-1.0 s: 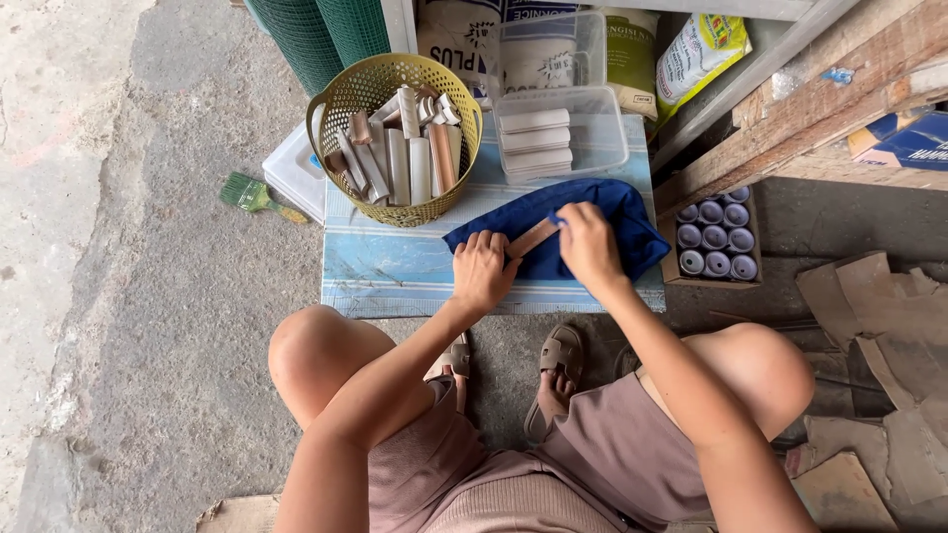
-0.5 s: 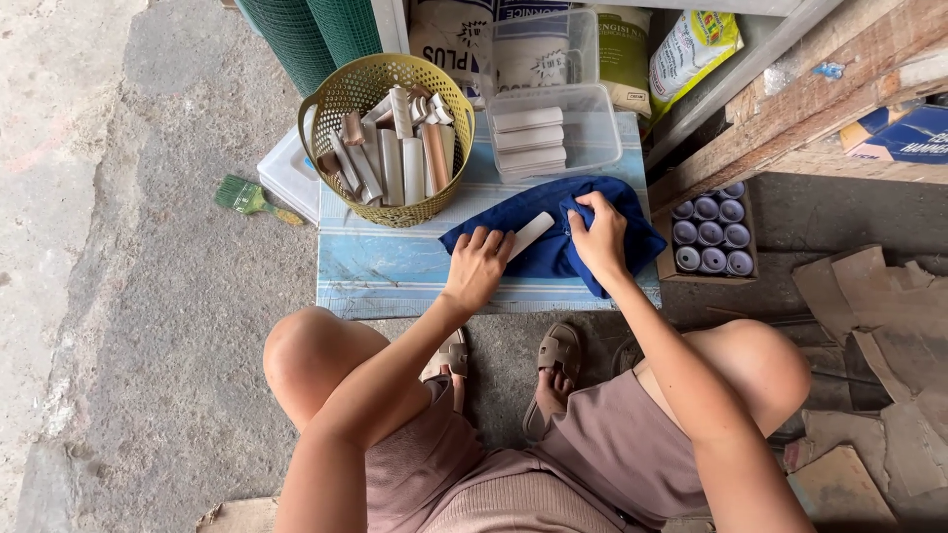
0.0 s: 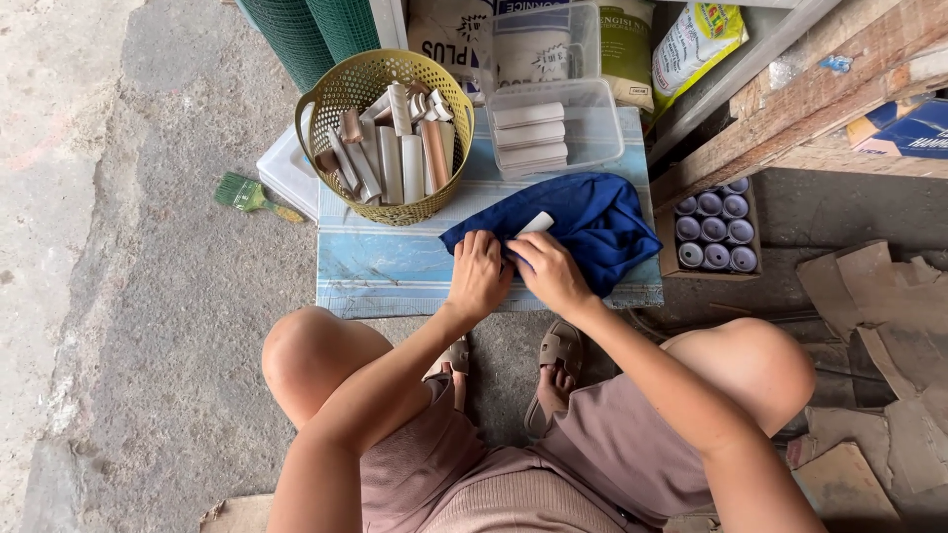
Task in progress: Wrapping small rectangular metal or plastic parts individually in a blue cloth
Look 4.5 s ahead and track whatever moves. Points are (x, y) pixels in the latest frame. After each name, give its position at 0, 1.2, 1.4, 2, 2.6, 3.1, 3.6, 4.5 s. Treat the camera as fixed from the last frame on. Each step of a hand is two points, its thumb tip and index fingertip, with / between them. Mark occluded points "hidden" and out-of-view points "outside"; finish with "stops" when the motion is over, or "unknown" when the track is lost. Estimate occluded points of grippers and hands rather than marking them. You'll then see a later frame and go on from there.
right hand: (519, 251)/(508, 243) (544, 228)/(532, 219) (522, 258)/(510, 252) (547, 237)/(532, 224) (527, 255)/(513, 253) (547, 240)/(532, 231) (545, 236)/(532, 226) (559, 228)/(545, 210)

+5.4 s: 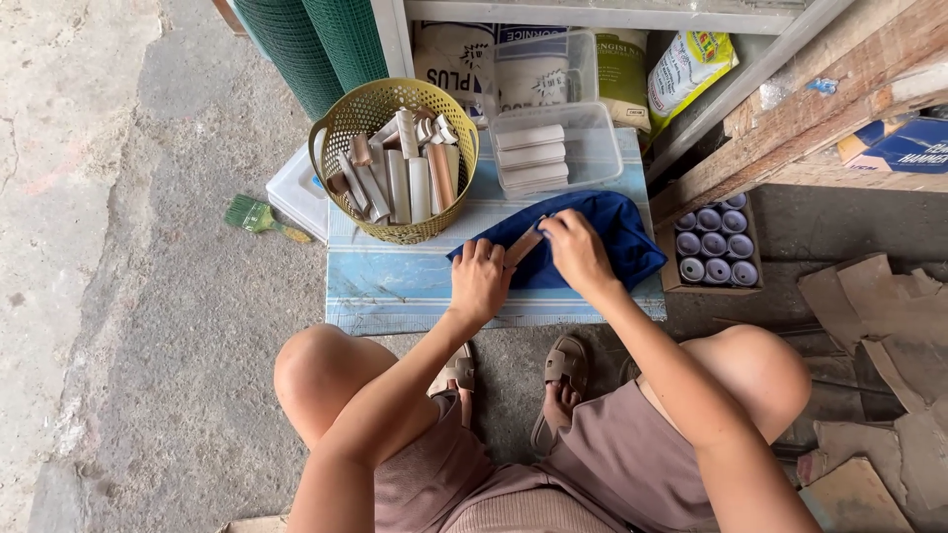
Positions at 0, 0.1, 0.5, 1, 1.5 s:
right hand: (548, 230)/(541, 225) (548, 229)/(542, 223) (560, 231)/(554, 223) (566, 228)/(562, 221) (556, 232)/(552, 227)

